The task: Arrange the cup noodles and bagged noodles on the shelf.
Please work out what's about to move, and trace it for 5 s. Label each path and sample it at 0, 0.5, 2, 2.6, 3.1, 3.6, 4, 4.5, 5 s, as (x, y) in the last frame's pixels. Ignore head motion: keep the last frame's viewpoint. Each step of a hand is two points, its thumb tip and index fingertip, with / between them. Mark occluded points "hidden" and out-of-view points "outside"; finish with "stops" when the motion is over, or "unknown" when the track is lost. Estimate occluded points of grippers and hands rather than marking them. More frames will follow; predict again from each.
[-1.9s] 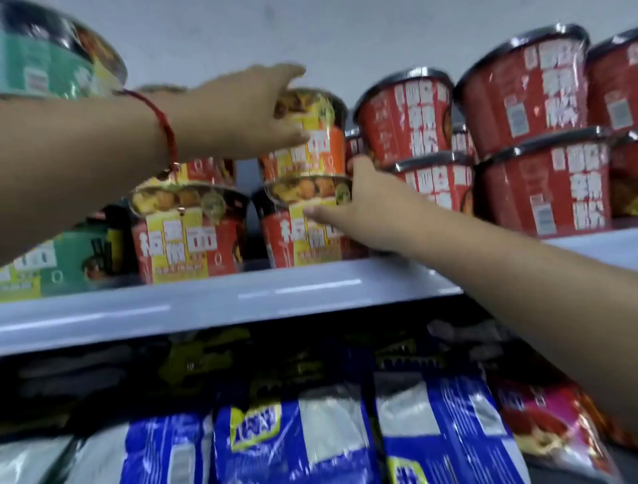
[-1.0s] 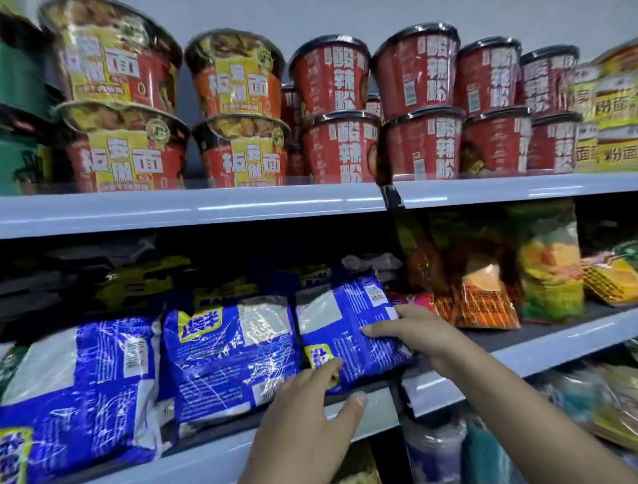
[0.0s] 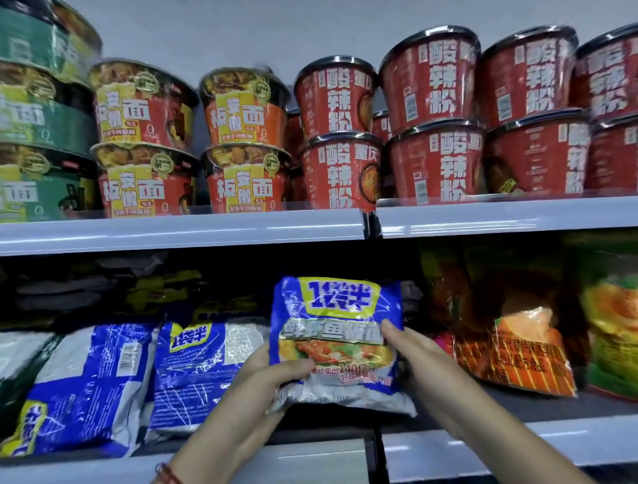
blue noodle bag: (337, 344) (335, 349) (341, 361) (331, 358) stops
blue noodle bag: (204, 374) (204, 374) (204, 374) (209, 369) (144, 365) (192, 349) (208, 370) (224, 370) (226, 373)
left hand: (318, 382)/(317, 355) (326, 378)/(284, 296) (335, 405)/(321, 342) (260, 389)/(216, 337) unknown
right hand: (374, 323)/(364, 326) (366, 335)/(365, 333) (363, 315)/(378, 315) (265, 370)/(264, 350) (213, 347)/(220, 356) (221, 382)/(259, 310) (246, 327)/(271, 333) (264, 309)/(271, 317) (237, 405)/(262, 340)

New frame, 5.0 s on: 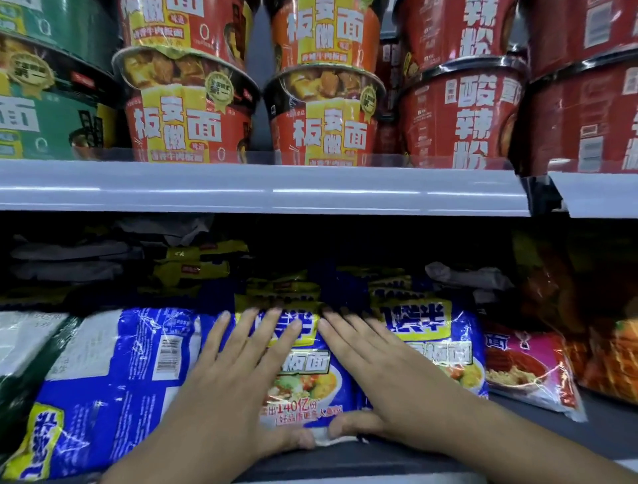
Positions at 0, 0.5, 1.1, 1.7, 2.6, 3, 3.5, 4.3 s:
blue noodle bag: (110, 389) (110, 389) (139, 376) (74, 417) (113, 369) (127, 379) (148, 379) (130, 379)
dark green noodle bag: (28, 364) (28, 364) (28, 364) (28, 364) (28, 364) (28, 364) (28, 364) outside
left hand: (317, 434)/(286, 337) (173, 406)/(136, 351) outside/(69, 408) outside/(32, 396) (45, 378)/outside (69, 434)/(102, 324) (86, 472)/(130, 333) (15, 408)/outside
right hand: (321, 422)/(330, 332) (407, 391)/(410, 312) (85, 399)/(183, 335) outside (142, 372)/(189, 289) (131, 374)/(166, 289) (113, 459)/(195, 330) outside

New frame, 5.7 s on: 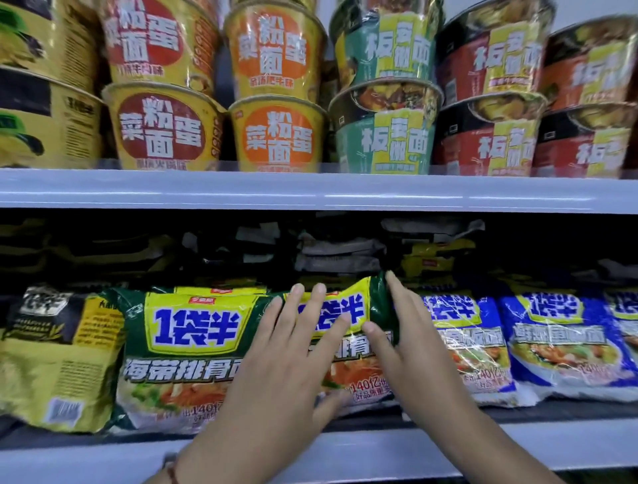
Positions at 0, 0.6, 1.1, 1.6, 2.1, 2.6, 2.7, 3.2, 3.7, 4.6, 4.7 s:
dark green noodle bag: (187, 359) (187, 359) (187, 359) (187, 359) (207, 355) (205, 353) (197, 356) (210, 352) stops
black and yellow beef noodle bag: (58, 359) (58, 359) (58, 359) (58, 359) (58, 359) (58, 359) (58, 359) (58, 359) (58, 359) outside outside
left hand: (351, 397)/(334, 329) (347, 389)/(328, 282) (343, 409)/(310, 324) (195, 351)/(164, 323) (166, 390)/(149, 324) (144, 403)/(131, 329) (123, 411)/(102, 337) (183, 361)/(148, 303) (165, 363)/(138, 296) outside outside
right hand: (361, 318)/(385, 263) (338, 392)/(361, 307) (352, 404)/(354, 299) (296, 351)/(299, 313) (218, 360)/(266, 292) (222, 358)/(274, 302) (218, 354)/(275, 303) (198, 354)/(252, 292) (105, 392)/(172, 293) outside/(6, 361) outside

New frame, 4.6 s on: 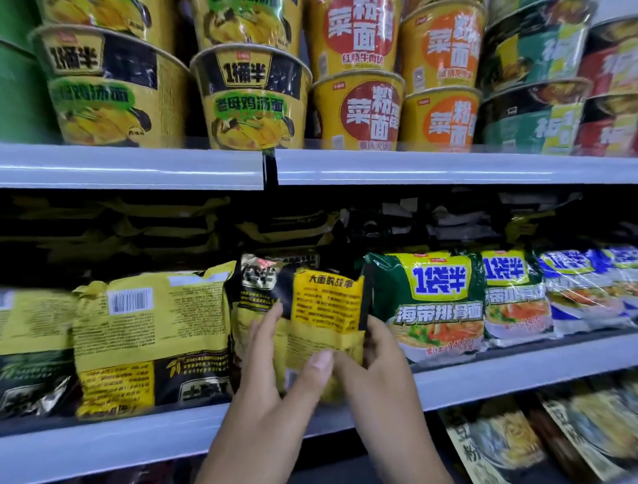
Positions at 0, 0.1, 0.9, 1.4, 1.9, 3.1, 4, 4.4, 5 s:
black and yellow beef noodle bag: (155, 344) (155, 344) (155, 344) (155, 344) (155, 344) (155, 344) (54, 416) (143, 317) (166, 337)
left hand: (346, 360)/(290, 284) (346, 398)/(291, 284) (289, 302)/(265, 246) (319, 347)/(295, 282) (312, 361)/(263, 281) (191, 337)/(142, 281) outside/(50, 377) (100, 308)/(71, 285) (82, 301)/(88, 282)
right hand: (314, 352)/(323, 318) (294, 374)/(308, 324) (305, 358)/(311, 299) (307, 376)/(310, 276) (334, 357)/(314, 252) (275, 347)/(275, 304) (42, 403)/outside (159, 308)/(192, 277) (199, 299)/(231, 283)

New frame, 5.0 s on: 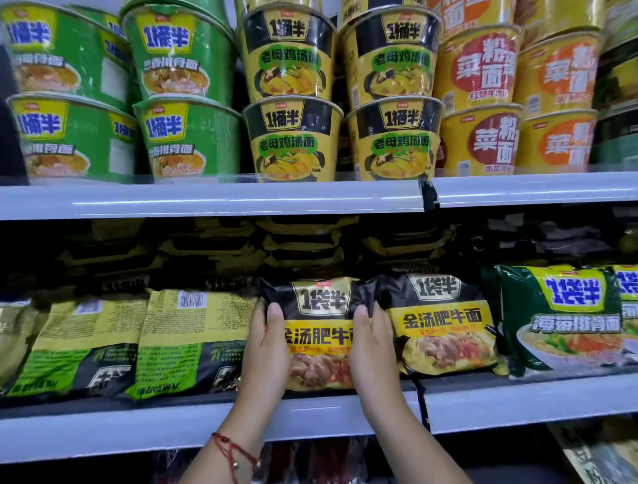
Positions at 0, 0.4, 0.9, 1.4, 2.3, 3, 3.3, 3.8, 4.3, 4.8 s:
yellow, green and black chicken noodle bag: (194, 341) (194, 341) (194, 341) (194, 341) (124, 327) (188, 332) (194, 335) (199, 343) (204, 329) (215, 338)
left hand: (275, 300)/(264, 287) (302, 312)/(270, 270) (303, 315)/(271, 278) (298, 315)/(268, 272) (46, 350)/(23, 352) (169, 348)/(145, 287) (183, 349)/(183, 308) (175, 340)/(155, 296) (192, 323)/(150, 285) (184, 316)/(164, 306)
right hand: (360, 302)/(372, 290) (352, 302)/(370, 285) (325, 308)/(336, 269) (339, 316)/(349, 267) (192, 372)/(164, 397) (191, 329)/(233, 276) (174, 325)/(205, 275) (197, 327)/(241, 284) (211, 323)/(241, 278) (237, 300)/(269, 295)

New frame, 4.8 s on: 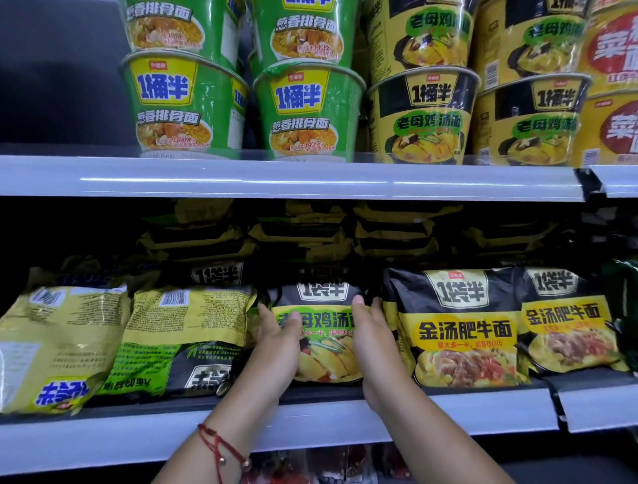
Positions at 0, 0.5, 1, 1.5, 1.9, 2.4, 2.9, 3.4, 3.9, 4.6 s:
yellow, green and black chicken noodle bag: (184, 341) (184, 341) (184, 339) (160, 324) (184, 326) (198, 326) (196, 326) (205, 319) (181, 323) (184, 332)
pale yellow noodle bag: (60, 349) (60, 349) (60, 349) (60, 349) (60, 349) (60, 349) (60, 349) (60, 349) (60, 349) (80, 345)
left hand: (296, 307)/(260, 295) (239, 336)/(232, 284) (122, 357)/(113, 319) (69, 288)/(144, 326) (162, 346)/(143, 330) (202, 351)/(170, 319) (180, 335)/(154, 295) (187, 308)/(158, 287) (185, 323)/(145, 278) outside
right hand: (356, 292)/(374, 286) (292, 333)/(291, 296) (202, 323)/(218, 328) (212, 340)/(189, 318) (185, 347)/(189, 295) (209, 352)/(221, 302) (184, 329)/(231, 293) (216, 300)/(255, 277) (198, 308)/(225, 259) (58, 343)/(70, 347)

